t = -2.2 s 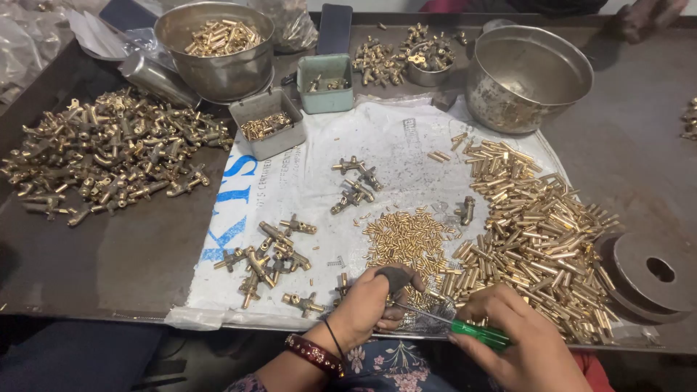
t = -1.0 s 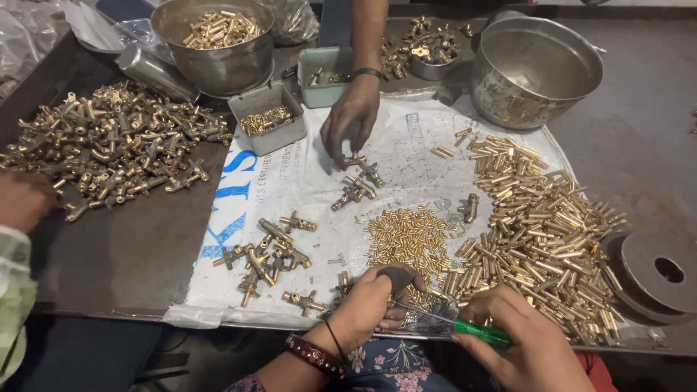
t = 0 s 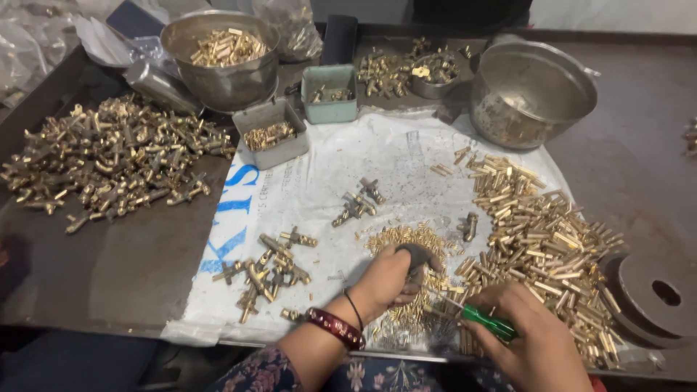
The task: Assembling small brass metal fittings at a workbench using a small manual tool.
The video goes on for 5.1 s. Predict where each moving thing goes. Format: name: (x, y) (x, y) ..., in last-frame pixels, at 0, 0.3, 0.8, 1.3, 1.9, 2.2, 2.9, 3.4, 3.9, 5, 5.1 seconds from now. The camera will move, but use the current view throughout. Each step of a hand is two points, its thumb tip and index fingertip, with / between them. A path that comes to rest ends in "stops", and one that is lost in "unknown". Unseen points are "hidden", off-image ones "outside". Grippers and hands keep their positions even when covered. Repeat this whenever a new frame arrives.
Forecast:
green-handled screwdriver: (466, 311) (459, 307) (455, 314) (472, 313) (483, 318) (489, 322) (447, 335) stops
brass valve fitting: (414, 278) (407, 280) (401, 280) (404, 269) (397, 203) stops
brass valve fitting: (468, 226) (468, 226) (468, 226) (468, 226) (468, 226) (483, 237) (400, 283) (406, 288) (408, 300) (413, 288) (412, 289)
left hand: (414, 260)/(435, 270) (412, 262)/(428, 273) (413, 259)/(427, 275) (403, 255)/(420, 263) (471, 222)/(462, 216) (479, 245)/(472, 230) (404, 300)/(417, 280) (409, 308)/(421, 290) (409, 320)/(421, 294) (420, 310)/(430, 293) (415, 307)/(426, 287)
right hand: (470, 324)/(480, 304) (464, 306)/(471, 305) (456, 323)/(463, 319) (468, 327)/(478, 304) (484, 331)/(487, 314) (492, 336)/(493, 315) (485, 299)/(483, 284) (465, 284)/(465, 279) (431, 302)/(428, 290) (467, 269)/(463, 259) (446, 290)/(439, 284)

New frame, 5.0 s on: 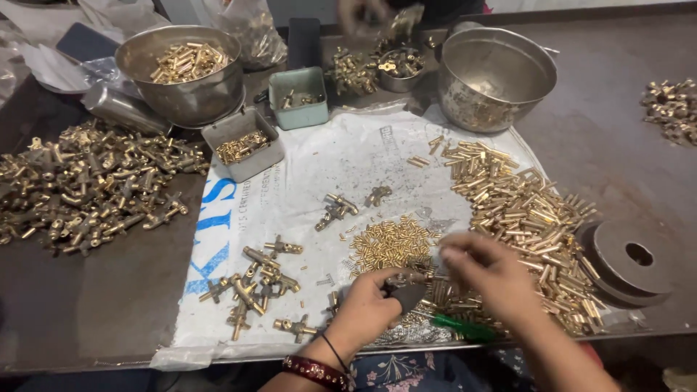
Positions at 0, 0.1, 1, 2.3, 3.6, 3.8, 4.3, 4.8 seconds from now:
green-handled screwdriver: (441, 320) (441, 320) (441, 320) (441, 320) (446, 321) (447, 322) (471, 289) (447, 312)
brass valve fitting: (403, 280) (402, 282) (406, 300) (391, 293) (396, 307) (394, 297) (388, 300) (377, 288)
left hand: (412, 301)/(421, 283) (407, 299)/(416, 277) (415, 318)/(426, 307) (387, 261)/(405, 292) (397, 273)/(407, 296) (392, 259)/(413, 302) (391, 276)/(399, 269) (372, 255)/(392, 281)
right hand: (453, 254)/(448, 245) (435, 278)/(428, 273) (424, 292)/(424, 288) (433, 265)/(427, 248) (408, 304)/(412, 292) (434, 297)/(442, 290) (462, 312)/(463, 287) (455, 330)/(449, 299)

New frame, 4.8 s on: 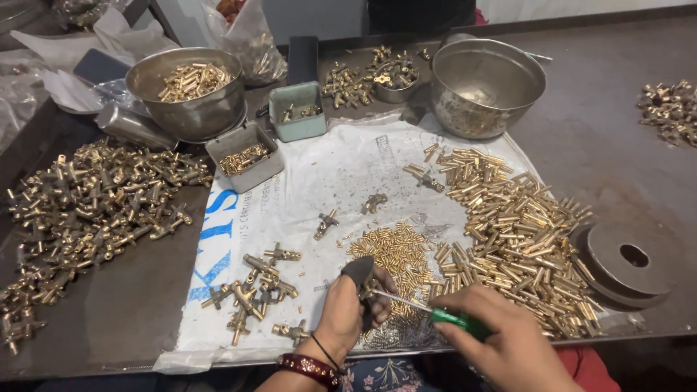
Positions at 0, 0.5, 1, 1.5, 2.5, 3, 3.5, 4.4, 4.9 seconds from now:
brass valve fitting: (369, 291) (368, 298) (372, 299) (375, 301) stops
left hand: (364, 258)/(384, 283) (366, 263)/(379, 280) (379, 278)/(391, 285) (380, 279)/(395, 289) stops
right hand: (444, 330)/(438, 300) (438, 340)/(432, 314) (438, 342)/(434, 312) (434, 338)/(442, 313) (440, 337)/(446, 310) (436, 333)/(449, 309) (436, 332)/(447, 307) (437, 338)/(446, 313) (437, 336)/(451, 315)

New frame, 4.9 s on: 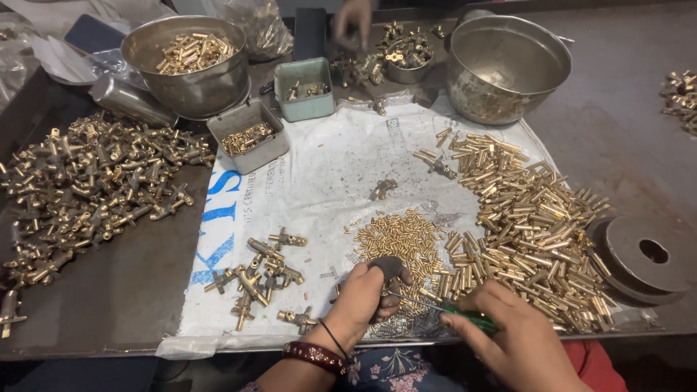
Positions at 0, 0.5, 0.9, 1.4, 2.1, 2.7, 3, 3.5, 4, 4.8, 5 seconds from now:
green-handled screwdriver: (449, 310) (449, 311) (451, 313) (450, 312) (450, 311) (440, 325) (482, 295) (498, 309) (493, 303) (470, 297) (472, 297)
brass valve fitting: (391, 290) (392, 290) (393, 290) (393, 289) (393, 289) (411, 294) (421, 248) (436, 179) stops
left hand: (390, 272)/(406, 281) (391, 273)/(406, 284) (390, 274)/(407, 282) (390, 272)/(407, 283) (390, 273)/(408, 283) (395, 284)/(416, 287) (387, 238)/(399, 234) (479, 334)/(493, 304) (469, 333)/(482, 306) (159, 217)/(157, 201) (166, 224)/(167, 213)
right hand: (449, 328)/(463, 307) (448, 325)/(463, 304) (451, 330)/(461, 305) (449, 327)/(462, 303) (448, 328)/(459, 304) (452, 318)/(461, 336) (482, 302)/(477, 295) (485, 311)/(472, 294) (483, 310)/(479, 292) (476, 306)/(473, 295) (478, 304)/(475, 295)

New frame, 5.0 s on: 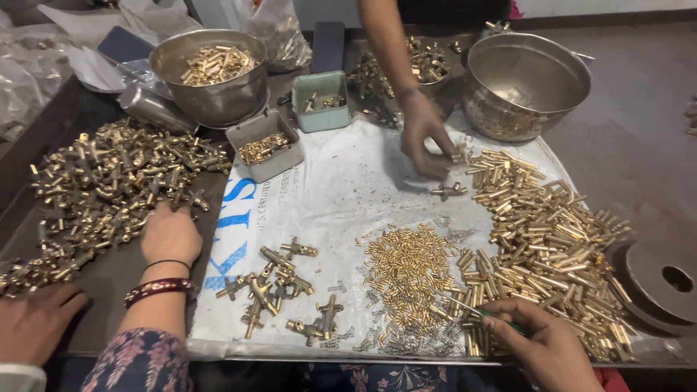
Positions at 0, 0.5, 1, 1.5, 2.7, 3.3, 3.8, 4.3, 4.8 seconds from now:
green-handled screwdriver: (484, 315) (488, 314) (489, 313) (488, 313) (459, 339) (457, 345) (462, 345) (461, 345) (457, 340)
brass valve fitting: hidden hidden (185, 238) (202, 235) stops
brass valve fitting: hidden hidden (411, 220) (411, 220) (398, 296) (401, 302) (407, 305) stops
left hand: (185, 227)/(186, 216) (186, 239)/(182, 217) (180, 255)/(180, 232) (325, 224)/(330, 199) (392, 262)/(410, 296) (401, 280)/(412, 298) (404, 287)/(418, 302) (399, 291)/(416, 300) (399, 294)/(416, 296)
right hand: (489, 322)/(487, 312) (495, 324)/(488, 310) (496, 323)/(490, 310) (490, 320)/(488, 311) (461, 354)/(461, 325) (463, 364)/(461, 341) (457, 359)/(474, 329) (455, 358)/(475, 330) (461, 350)/(474, 337)

